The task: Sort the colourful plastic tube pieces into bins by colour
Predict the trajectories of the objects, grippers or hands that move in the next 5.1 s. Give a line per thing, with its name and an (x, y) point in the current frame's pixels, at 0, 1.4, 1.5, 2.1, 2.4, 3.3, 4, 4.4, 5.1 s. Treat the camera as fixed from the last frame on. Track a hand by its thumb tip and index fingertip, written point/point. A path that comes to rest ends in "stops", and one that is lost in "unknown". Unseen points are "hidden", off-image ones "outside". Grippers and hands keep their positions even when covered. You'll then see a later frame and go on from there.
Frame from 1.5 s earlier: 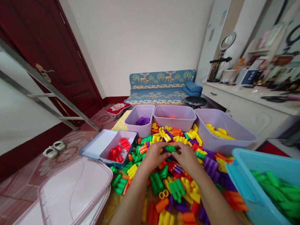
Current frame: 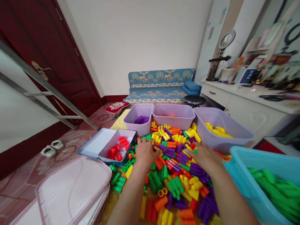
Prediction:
purple tube piece: hidden hidden (160, 153) (154, 135) hidden hidden hidden hidden hidden
purple tube piece: hidden hidden hidden hidden (148, 130) (149, 134) (151, 139) hidden hidden
left hand: (161, 151)/(153, 140) (160, 156)/(160, 149) (165, 164)/(166, 153) (155, 140)/(155, 132) (142, 130)/(131, 121) (151, 142)/(151, 136) (153, 138)/(153, 136) (151, 135)/(142, 122) (149, 140)/(145, 125)
right hand: (187, 148)/(194, 144) (173, 160)/(171, 151) (173, 159)/(169, 149) (171, 154)/(169, 146) stops

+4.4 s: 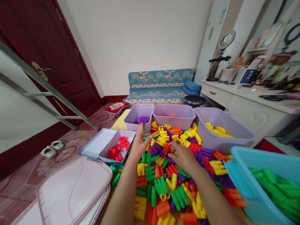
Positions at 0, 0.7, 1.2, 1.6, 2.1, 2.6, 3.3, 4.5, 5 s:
orange tube piece: (167, 149) (167, 149) (167, 147) (168, 146) (158, 135) (158, 136) (174, 114) hidden hidden
yellow tube piece: hidden hidden hidden hidden hidden hidden hidden (167, 145) (176, 143)
left hand: (152, 135)/(142, 122) (150, 140)/(146, 125) (164, 156)/(169, 141) (165, 148)/(167, 140) (159, 137)/(157, 136) (160, 138)/(158, 136) (167, 147)/(164, 143) (165, 149)/(169, 142) (161, 148)/(164, 141)
right hand: (170, 155)/(168, 146) (169, 155)/(168, 146) (169, 154)/(168, 141) (172, 150)/(168, 142) (171, 141)/(172, 138) (168, 143)/(169, 137) (185, 134)/(190, 121) (170, 149)/(167, 142) (174, 145)/(173, 138)

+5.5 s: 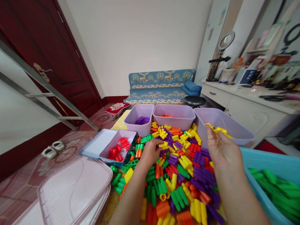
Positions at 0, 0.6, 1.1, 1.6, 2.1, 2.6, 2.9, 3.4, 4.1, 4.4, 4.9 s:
yellow tube piece: hidden (190, 136) (210, 135) hidden hidden hidden hidden hidden hidden hidden hidden
purple tube piece: hidden hidden hidden hidden hidden (165, 154) (161, 145) (143, 123) hidden hidden hidden
left hand: (161, 148)/(164, 143) (161, 148)/(164, 143) (161, 145)/(163, 141) (160, 145)/(163, 141) (161, 153)/(161, 151) (160, 154)/(166, 151) (160, 141)/(160, 137) (143, 130)/(142, 124) (152, 140)/(145, 127) (163, 147)/(164, 137) (166, 151)/(169, 144)

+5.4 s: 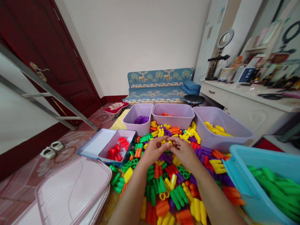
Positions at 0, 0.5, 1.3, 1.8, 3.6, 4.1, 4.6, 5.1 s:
yellow tube piece: (168, 144) (172, 139) hidden hidden hidden hidden hidden hidden
green tube piece: hidden hidden hidden hidden hidden (167, 148) (185, 134) hidden
left hand: (170, 144)/(170, 139) (165, 141)/(167, 143) (162, 147)/(164, 140) (162, 151)/(168, 139) (162, 153)/(158, 138) (164, 145)/(160, 130) (164, 148)/(164, 138) (163, 149)/(164, 139)
right hand: (168, 144)/(166, 141) (173, 142)/(173, 139) (183, 141)/(184, 134) (170, 153)/(166, 136) (165, 158)/(162, 146) (168, 151)/(168, 136) (184, 135)/(189, 128) (275, 151)/(255, 128)

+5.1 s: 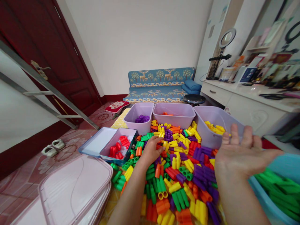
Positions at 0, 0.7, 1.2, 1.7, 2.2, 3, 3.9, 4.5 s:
green tube piece: hidden (154, 137) (161, 143) (167, 143) (172, 136) (186, 128) hidden hidden
orange tube piece: hidden hidden hidden hidden hidden (165, 150) (164, 149) (163, 142)
left hand: (163, 147)/(164, 138) (153, 144)/(153, 135) (159, 146)/(163, 140) (162, 146)/(167, 139) (169, 144)/(168, 131) (165, 140)/(165, 134) (167, 156)/(168, 142) (164, 147)/(169, 136)
right hand: (275, 150)/(255, 127) (170, 150)/(169, 139) (170, 150)/(168, 139) (169, 147)/(167, 138) (174, 140)/(171, 135) (188, 132)/(190, 130) (182, 136)/(182, 136) (168, 147)/(166, 138)

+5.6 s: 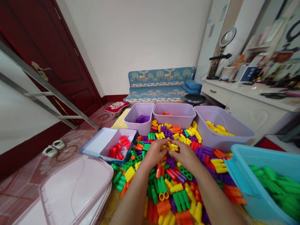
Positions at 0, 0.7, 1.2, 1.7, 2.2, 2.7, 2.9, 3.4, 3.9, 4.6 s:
yellow tube piece: (173, 148) (192, 131) hidden hidden hidden hidden hidden hidden hidden hidden
purple tube piece: hidden hidden hidden hidden hidden (172, 147) (170, 143) (166, 137) (143, 120) hidden
left hand: (167, 149)/(172, 140) (167, 149)/(172, 141) (167, 149)/(172, 142) (168, 152)/(170, 139) (170, 153)/(173, 145) (172, 151)/(174, 140) (173, 149)/(174, 139) (163, 138)/(164, 134) (143, 123)/(140, 120) (168, 152)/(164, 139)
right hand: (171, 151)/(169, 142) (193, 134)/(193, 130) unknown

